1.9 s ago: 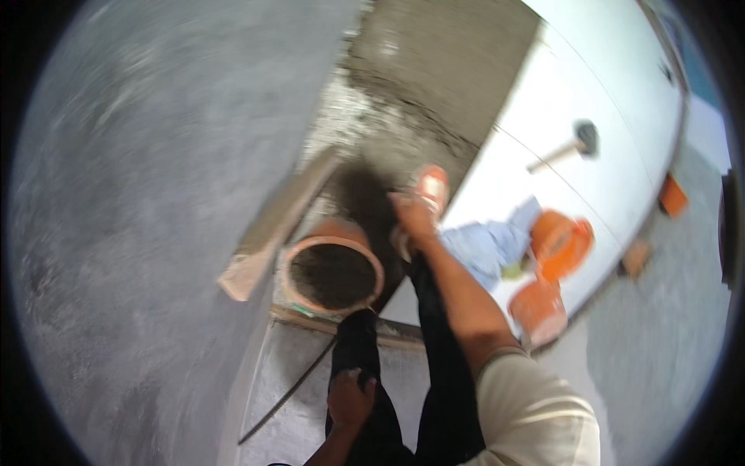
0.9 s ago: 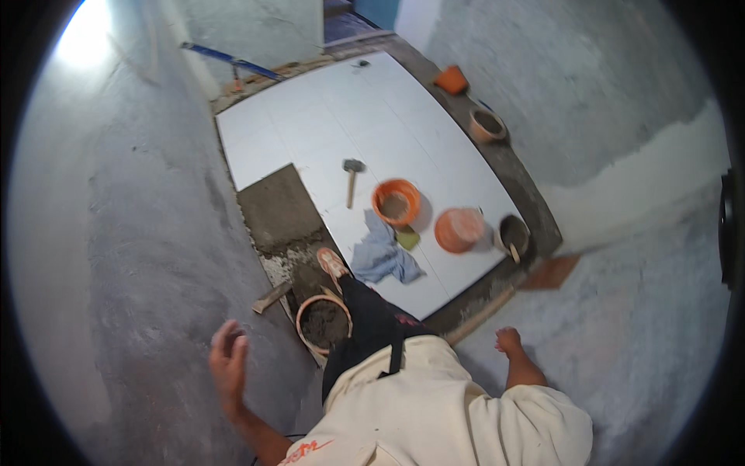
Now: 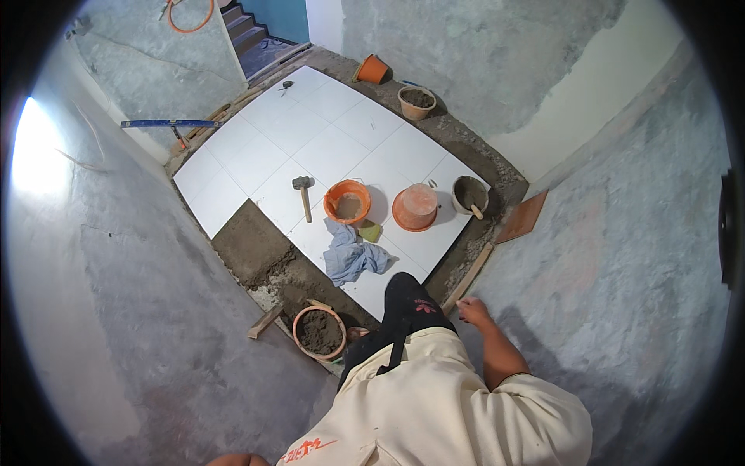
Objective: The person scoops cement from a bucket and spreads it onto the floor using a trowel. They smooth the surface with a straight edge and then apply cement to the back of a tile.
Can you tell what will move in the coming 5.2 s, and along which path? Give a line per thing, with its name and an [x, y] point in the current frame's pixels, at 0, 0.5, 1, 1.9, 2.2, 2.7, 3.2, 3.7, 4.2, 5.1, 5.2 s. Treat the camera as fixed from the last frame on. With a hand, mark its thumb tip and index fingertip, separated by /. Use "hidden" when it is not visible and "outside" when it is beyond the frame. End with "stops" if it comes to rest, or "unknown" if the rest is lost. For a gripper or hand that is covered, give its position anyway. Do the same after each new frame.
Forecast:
orange bucket with slurry and brush: [347, 203] [347, 203] [347, 203] [347, 203] [347, 203] [347, 203] [347, 203] [347, 203] [344, 207] [362, 166] [366, 154]
right hand: [458, 302]/[458, 304] [459, 304]/[462, 311] [472, 283]/[471, 286] [467, 294]/[468, 299] [469, 297]/[468, 301] [438, 283]/[443, 290] [463, 269]/[469, 269] [421, 241]/[421, 244] [359, 225]/[367, 226] [376, 181]/[378, 178] [378, 166]/[381, 164]

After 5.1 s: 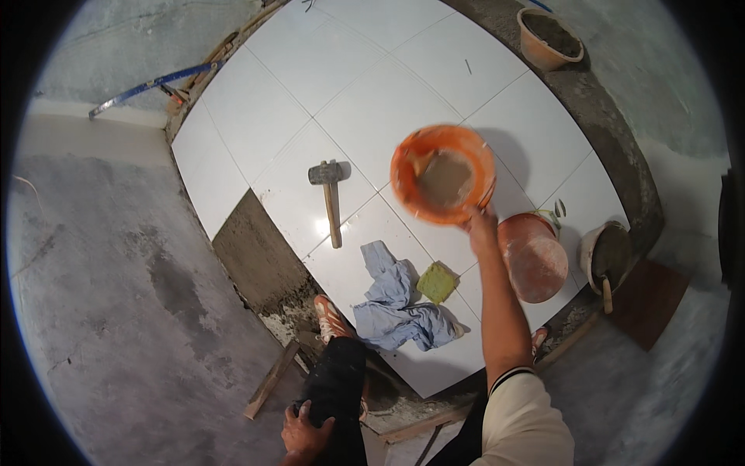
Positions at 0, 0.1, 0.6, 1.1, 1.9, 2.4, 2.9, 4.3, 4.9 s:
orange bucket with slurry and brush: [442, 175] [454, 145] [463, 89] [473, 96] stops
square tile with terracotta back: [646, 302] [646, 302] [646, 302] [646, 302] [646, 302] [649, 298] [651, 298] [531, 292] [531, 265]
left hand: [334, 421]/[306, 402] [330, 422]/[303, 402] [324, 422]/[289, 399] [332, 421]/[311, 402] [350, 413]/[331, 398] [364, 415]/[342, 401] [358, 421]/[340, 403] [460, 282]/[454, 285] [473, 253]/[469, 266]
right hand: [466, 205]/[471, 194] [477, 173]/[482, 164] [478, 102]/[483, 103] [454, 341]/[458, 335] [620, 351]/[626, 348] [653, 322]/[660, 332] [655, 316]/[658, 319] [570, 342]/[573, 330] [572, 300]/[570, 298]

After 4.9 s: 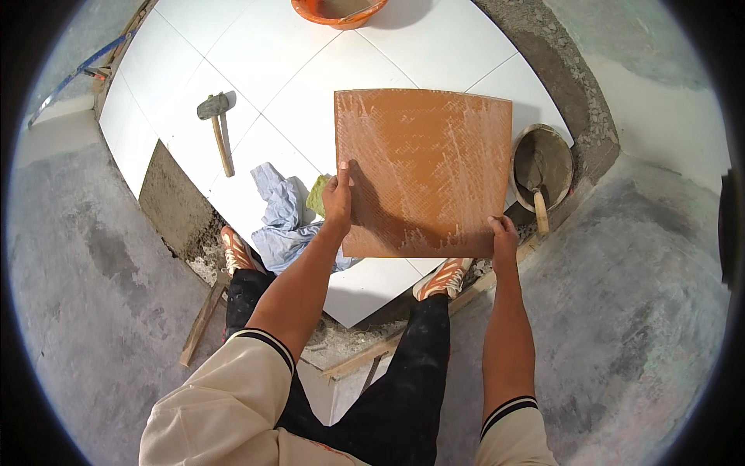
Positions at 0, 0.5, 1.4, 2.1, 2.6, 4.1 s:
rounded trowel with pale wooden handle: [538, 196] [538, 196] [538, 196] [538, 196] [538, 196] [531, 176]
left hand: [343, 163]/[350, 179] [307, 254]/[299, 249] [264, 336]/[232, 326] [262, 333]/[230, 323] [247, 336]/[213, 325] [253, 330]/[220, 315]
right hand: [491, 218]/[491, 216] [481, 290]/[503, 278] [422, 346]/[456, 343] [419, 340]/[448, 342] [532, 227]/[541, 236] [530, 201]/[523, 208]

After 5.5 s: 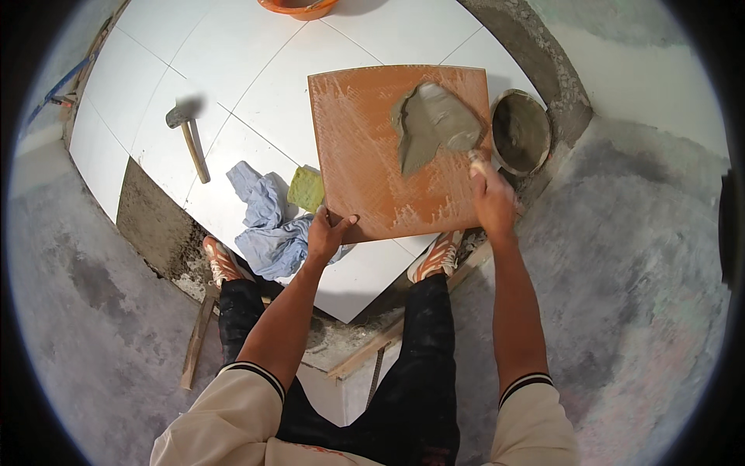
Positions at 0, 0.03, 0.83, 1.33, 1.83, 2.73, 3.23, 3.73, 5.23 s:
rounded trowel with pale wooden handle: [454, 126] [466, 123] [335, 149] [316, 156] [500, 117] [371, 122] [305, 110] [488, 86] [326, 137]
left hand: [358, 218]/[338, 212] [358, 218]/[338, 212] [365, 226]/[354, 221] [364, 227]/[354, 224] [358, 230]/[349, 222] [360, 231]/[349, 224] [363, 231]/[354, 226] [356, 228]/[347, 220] [346, 232]/[347, 225]
right hand: [473, 182]/[481, 175] [476, 177]/[483, 173] [374, 188]/[374, 194] [372, 202]/[384, 186] [509, 164]/[517, 156] [404, 170]/[411, 163] [381, 135]/[397, 128] [513, 118]/[518, 120] [374, 189]/[381, 183]

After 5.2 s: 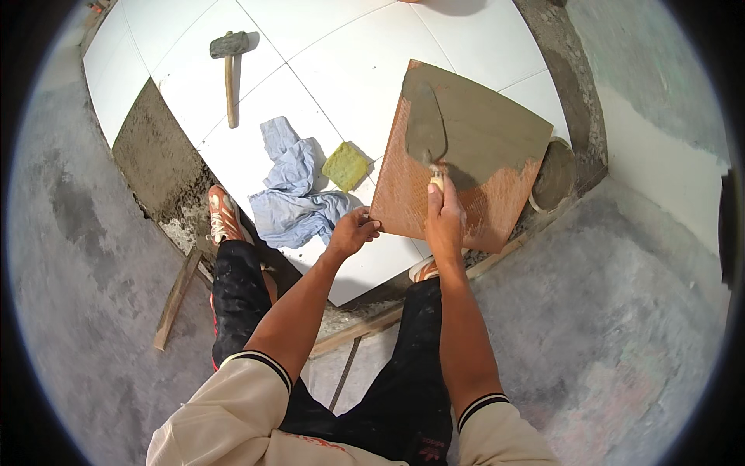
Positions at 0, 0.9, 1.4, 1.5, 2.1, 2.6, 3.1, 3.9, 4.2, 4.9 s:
square tile with terracotta back: [459, 156] [444, 159] [449, 155] [449, 158] [441, 156] [454, 160] [456, 155] [458, 156] [455, 155] [457, 161]
rounded trowel with pale wooden handle: [428, 137] [551, 224] [540, 172] [537, 174] [522, 217] [437, 198] [448, 214] [426, 227] [449, 240] [436, 184]
left hand: [376, 223]/[377, 216] [375, 216]/[363, 207] [379, 212]/[365, 197] [382, 213]/[367, 197] [376, 213]/[363, 197] [351, 201]/[360, 208] [344, 206]/[363, 216] [342, 199]/[370, 215] [340, 203]/[368, 215] [321, 210]/[345, 222]
right hand: [430, 194]/[433, 188] [543, 262]/[551, 256] [537, 187]/[535, 193] [535, 190]/[531, 194] [511, 254]/[521, 249] [446, 247]/[448, 242] [471, 258]/[478, 242] [446, 267]/[451, 255] [467, 283]/[468, 273] [467, 228]/[469, 217]

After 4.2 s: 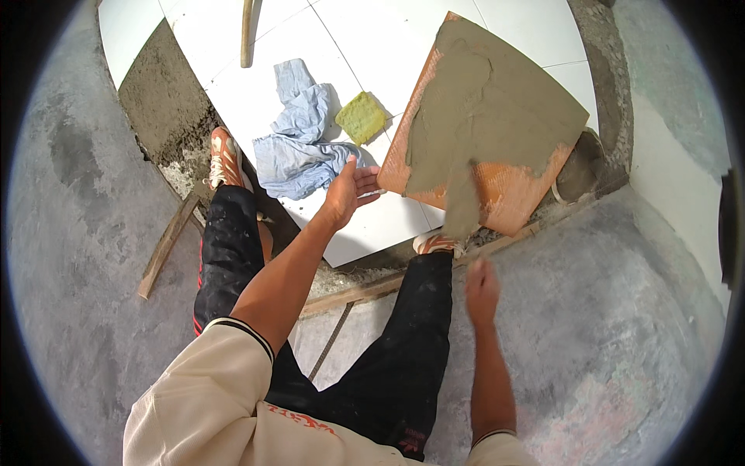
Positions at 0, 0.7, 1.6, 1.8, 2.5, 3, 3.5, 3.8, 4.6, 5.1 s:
rounded trowel with pale wooden handle: [463, 213] [461, 148] [450, 172] [434, 200] [422, 184] [415, 224] [406, 230] [410, 227] [498, 191] [482, 225]
left hand: [351, 156]/[379, 173] [329, 161]/[353, 177] [233, 244]/[210, 226] [232, 244]/[210, 224] [230, 243]/[210, 224] [230, 243]/[209, 223] [229, 242]/[209, 223] [228, 242]/[208, 222] [222, 259]/[207, 243] [229, 282]/[210, 265]
right hand: [476, 262]/[478, 252] [488, 201]/[491, 190] [497, 183]/[499, 177] [477, 221]/[478, 215] [456, 227]/[457, 217] [448, 258]/[454, 246] [428, 267]/[434, 256] [415, 274]/[415, 271] [462, 236]/[471, 228] [464, 265]/[465, 262]

